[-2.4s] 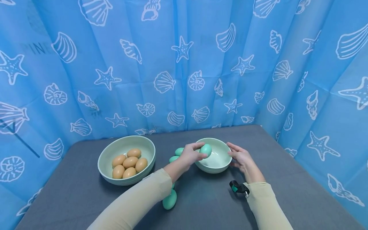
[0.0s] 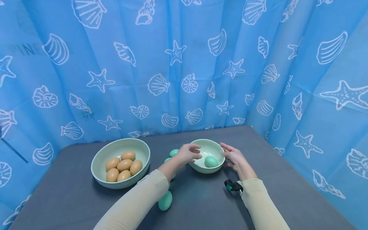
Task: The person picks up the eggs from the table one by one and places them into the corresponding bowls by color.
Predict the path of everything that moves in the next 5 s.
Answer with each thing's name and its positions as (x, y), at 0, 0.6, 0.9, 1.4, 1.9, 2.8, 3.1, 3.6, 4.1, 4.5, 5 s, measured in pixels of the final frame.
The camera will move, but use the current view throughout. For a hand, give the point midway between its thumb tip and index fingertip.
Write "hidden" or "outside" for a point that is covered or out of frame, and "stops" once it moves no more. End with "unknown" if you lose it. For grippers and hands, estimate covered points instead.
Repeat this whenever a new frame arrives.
green egg: (165, 201) (165, 201) (165, 201) (165, 201) (165, 201) (165, 200) (164, 200) (162, 194) (166, 184) (173, 177) (183, 168)
left hand: (205, 152) (192, 162) (183, 169) (171, 182) (167, 191) (173, 198) (173, 198) (169, 192) (173, 181) (180, 174) (189, 164)

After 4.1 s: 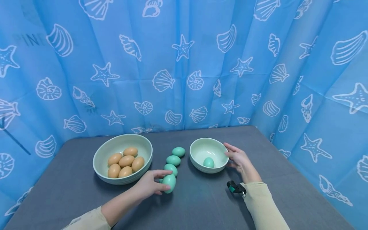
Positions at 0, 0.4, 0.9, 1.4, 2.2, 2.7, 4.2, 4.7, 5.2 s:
green egg: (168, 183) (176, 176) (186, 167) (194, 159) (202, 152) (207, 150) (211, 153) (213, 156) (210, 154)
left hand: (176, 180) (183, 173) (193, 164) (200, 155) (208, 148) (213, 147) (217, 152) (215, 149) (209, 147)

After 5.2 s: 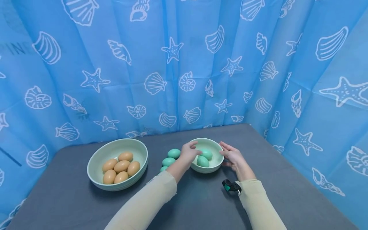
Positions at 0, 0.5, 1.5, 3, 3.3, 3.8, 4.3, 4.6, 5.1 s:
left hand: (204, 147) (195, 151) (183, 159) (168, 177) (168, 180) (169, 184) (170, 184) (169, 184) (167, 185)

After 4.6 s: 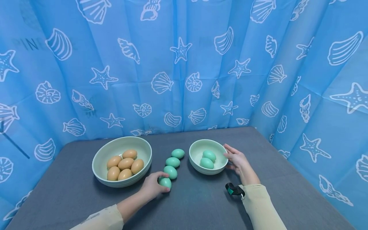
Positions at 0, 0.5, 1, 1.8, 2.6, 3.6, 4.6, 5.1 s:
green egg: (165, 183) (163, 185) (166, 182) (172, 177) (181, 171) (192, 165) (206, 157) (214, 158)
left hand: (173, 183) (171, 185) (173, 182) (180, 178) (187, 170) (199, 162) (214, 156) (222, 158)

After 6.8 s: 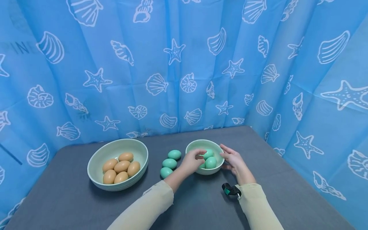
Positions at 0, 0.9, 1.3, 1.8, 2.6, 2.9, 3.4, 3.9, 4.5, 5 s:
left hand: (210, 156) (187, 163) (178, 166) (175, 168) (173, 172) (174, 171) (176, 171) (175, 173) (174, 174) (175, 169)

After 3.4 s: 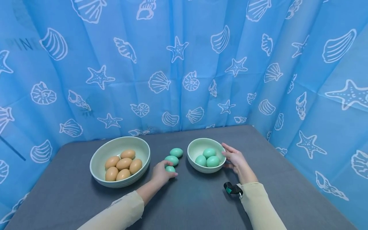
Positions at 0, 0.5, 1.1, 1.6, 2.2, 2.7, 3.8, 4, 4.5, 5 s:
green egg: (170, 171) (169, 171) (167, 173) (168, 167) (178, 159) (187, 154) (200, 149) stops
left hand: (178, 170) (177, 171) (176, 172) (177, 167) (187, 158) (195, 153) (208, 148) stops

